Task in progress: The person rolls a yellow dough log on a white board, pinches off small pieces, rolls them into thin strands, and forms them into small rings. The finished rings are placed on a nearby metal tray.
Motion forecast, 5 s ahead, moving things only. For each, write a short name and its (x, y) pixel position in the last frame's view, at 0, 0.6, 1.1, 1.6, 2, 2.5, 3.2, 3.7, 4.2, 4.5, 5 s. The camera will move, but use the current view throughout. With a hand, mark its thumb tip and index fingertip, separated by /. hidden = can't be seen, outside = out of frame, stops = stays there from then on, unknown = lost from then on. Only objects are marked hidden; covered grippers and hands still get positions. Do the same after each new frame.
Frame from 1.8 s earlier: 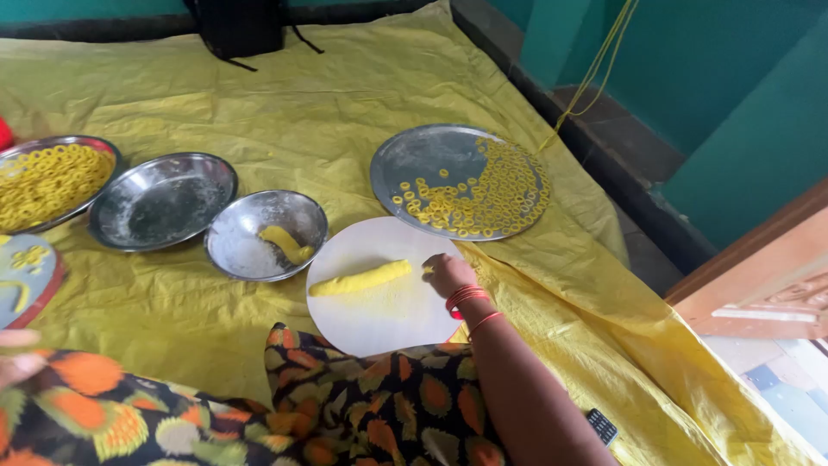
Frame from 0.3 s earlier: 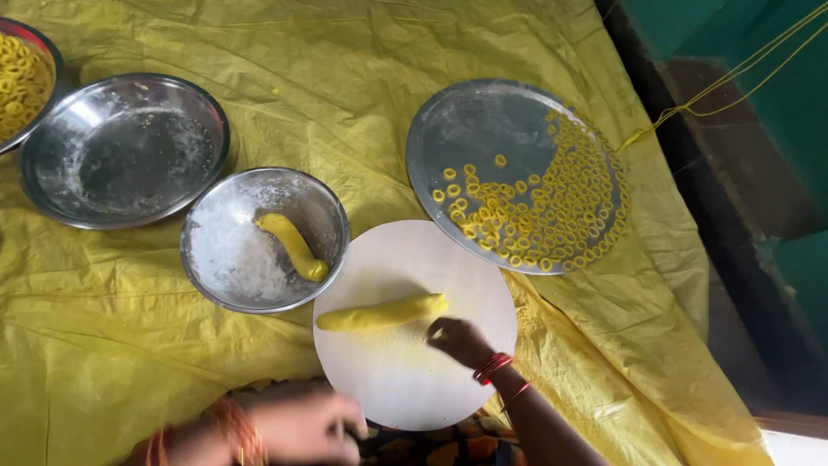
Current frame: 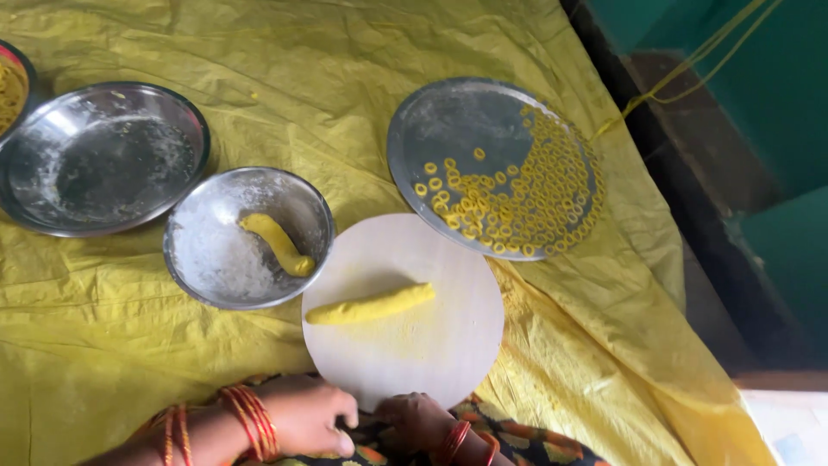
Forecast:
left hand: (344, 449)/(343, 425) outside (347, 435)/(339, 411) outside/(346, 435) outside/(358, 440) (342, 449)/(352, 436) (342, 449)/(328, 443) (363, 447)/(368, 404) (434, 440)/(425, 412) (363, 416)/(343, 415) (352, 436)/(320, 438)
right hand: (385, 424)/(381, 415) (363, 446)/(350, 434) (371, 457)/(361, 445) (370, 457)/(362, 446) (378, 456)/(372, 446) (402, 436)/(402, 428) (399, 420)/(403, 404) (422, 385)/(438, 382) (420, 313)/(429, 289) (400, 316)/(389, 278) (398, 299)/(386, 269)

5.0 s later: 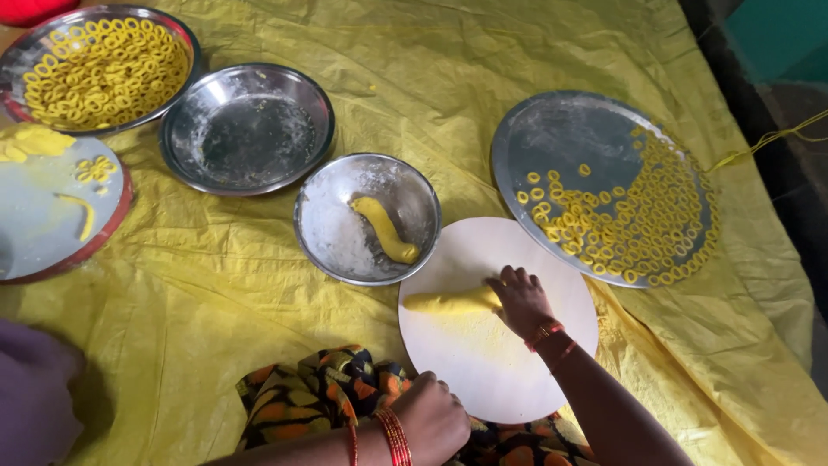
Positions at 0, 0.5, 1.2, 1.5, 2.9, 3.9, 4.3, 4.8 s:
small yellow dough piece (strand/ring): hidden hidden hidden hidden (519, 344) (499, 339) (505, 335) (498, 349)
left hand: (450, 435)/(422, 429) (443, 433)/(426, 432) (450, 442)/(428, 436) (448, 437)/(427, 436) (443, 436)/(432, 429) (445, 452)/(433, 433) (444, 456)/(433, 434) (474, 415)/(469, 388)
right hand: (495, 312)/(487, 280) (493, 358)/(524, 319) (497, 363)/(527, 326) (498, 350)/(530, 314) (535, 340)/(535, 321) (470, 383)/(496, 341) (487, 366)/(505, 331) (507, 359)/(498, 328)

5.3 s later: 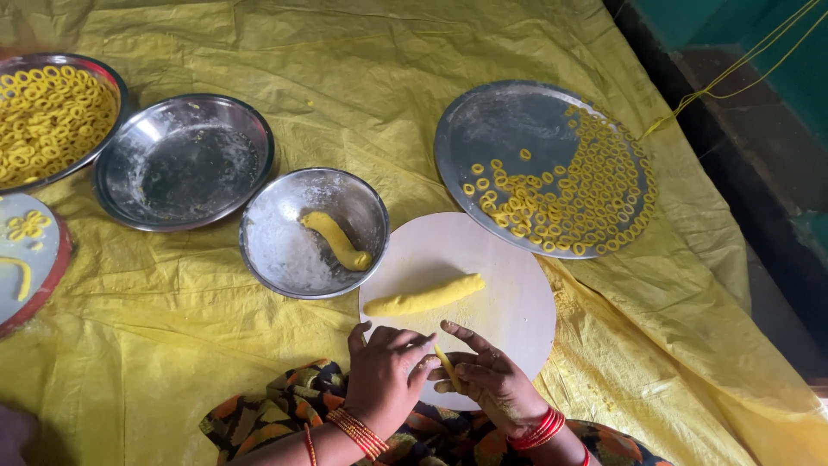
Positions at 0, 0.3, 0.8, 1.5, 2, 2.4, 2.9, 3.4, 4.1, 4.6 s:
small yellow dough piece (strand/ring): (448, 368) (447, 369) (442, 356) (447, 350) (474, 337) (457, 344) (461, 336) (456, 338) (448, 340) (452, 346)
left hand: (435, 360)/(435, 338) (435, 366)/(434, 359) (431, 359)/(435, 339) (438, 373)/(421, 326) (433, 376)/(417, 326) stops
right hand: (459, 369)/(443, 327) (456, 374)/(443, 330) (459, 359)/(452, 336) (458, 358)/(450, 342) (492, 327)/(484, 316) (437, 398)/(457, 346) (439, 388)/(457, 336) (456, 336)/(477, 296) (436, 392)/(445, 345) (454, 402)/(464, 350)

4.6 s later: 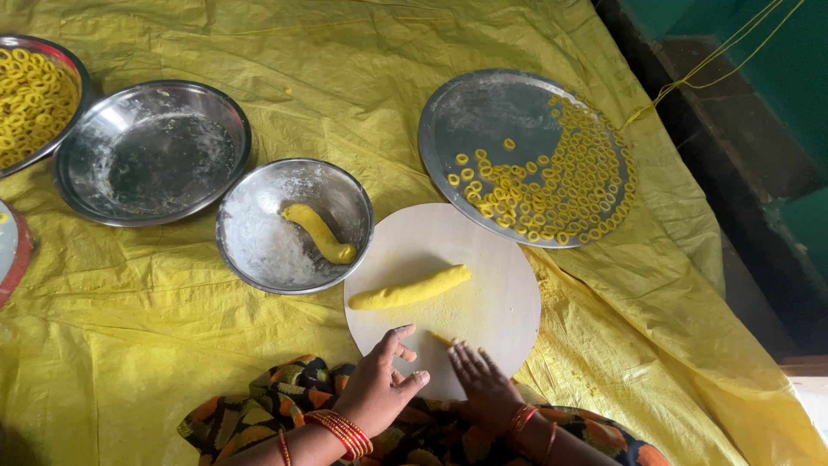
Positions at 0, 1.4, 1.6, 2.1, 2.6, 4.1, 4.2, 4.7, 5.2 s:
small yellow dough piece (strand/ring): (444, 340) (466, 322) (461, 323) hidden hidden (422, 357) (431, 353) (473, 362) (461, 361)
left hand: (424, 377)/(409, 327) (418, 392)/(402, 334) (417, 393)/(403, 335) (414, 394)/(401, 337) (415, 391)/(401, 335) (399, 336)/(411, 332) (409, 335)/(420, 332) (445, 354)/(447, 355) (451, 373)/(450, 370)
right hand: (446, 396)/(456, 344) (483, 327)/(501, 291) (453, 340)/(468, 300) (439, 348)/(458, 304) (444, 342)/(465, 300) (446, 382)/(441, 365) (456, 378)/(452, 361) (498, 360)/(484, 348) (474, 361)/(465, 338)

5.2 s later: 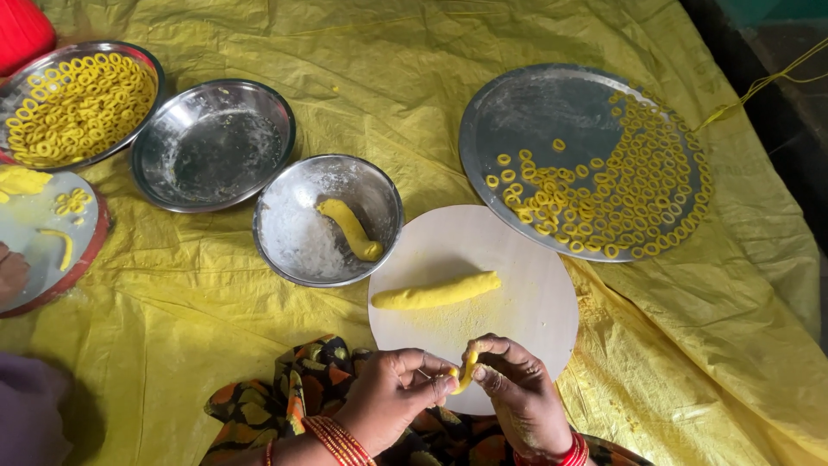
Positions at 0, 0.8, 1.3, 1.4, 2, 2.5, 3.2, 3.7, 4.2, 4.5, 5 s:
small yellow dough piece (strand/ring): (466, 370) (448, 390) (451, 396) (453, 396) (461, 382) (458, 378) (449, 391) (447, 396) (443, 388) (446, 394) (447, 395)
left hand: (453, 383)/(454, 378) (450, 391)/(447, 393) (447, 386)/(444, 392) (446, 386)/(444, 392) (421, 368)/(428, 367) (451, 388)/(445, 393) (441, 390)/(439, 395) (444, 378)/(429, 400) (444, 391)/(441, 375) (443, 393)/(438, 386) (443, 381)/(431, 400)
right hand: (480, 372)/(474, 346) (458, 404)/(448, 376) (459, 401)/(453, 378) (459, 401)/(457, 373) (469, 388)/(468, 370) (464, 389)/(464, 370) (461, 401)/(456, 362) (458, 404)/(459, 365) (459, 398)/(457, 362) (460, 395)/(457, 364) (464, 391)/(459, 361)

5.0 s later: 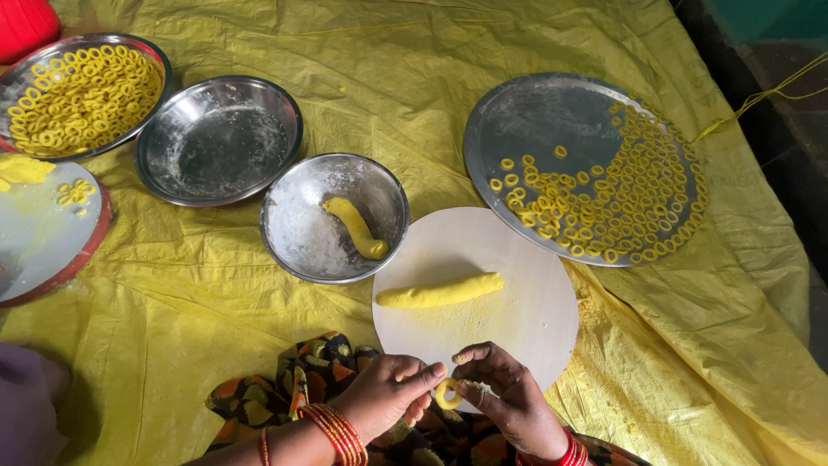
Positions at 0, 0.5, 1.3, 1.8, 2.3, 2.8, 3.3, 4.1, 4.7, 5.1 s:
small yellow dough piece (strand/ring): (448, 393) (449, 390) (451, 384) (451, 375) (566, 233) (552, 162) stops
small yellow dough lump: hidden hidden hidden hidden hidden hidden (508, 298) (453, 347) (463, 345) hidden
left hand: (444, 379)/(431, 398) (446, 379)/(428, 394) (447, 391)/(436, 387) (440, 384)/(431, 368) (426, 391)/(437, 372) (439, 389)/(442, 398) (428, 376)/(440, 367) (424, 323)/(420, 316) (462, 439)/(455, 436) (466, 451)/(455, 448)
right hand: (464, 389)/(460, 361) (466, 388)/(461, 360) (464, 383)/(460, 361) (468, 382)/(463, 362) (559, 239)/(562, 223) (500, 295)/(501, 283) (512, 305)/(508, 295) (459, 350)/(455, 335) (460, 357)/(448, 348) (481, 348)/(483, 335)

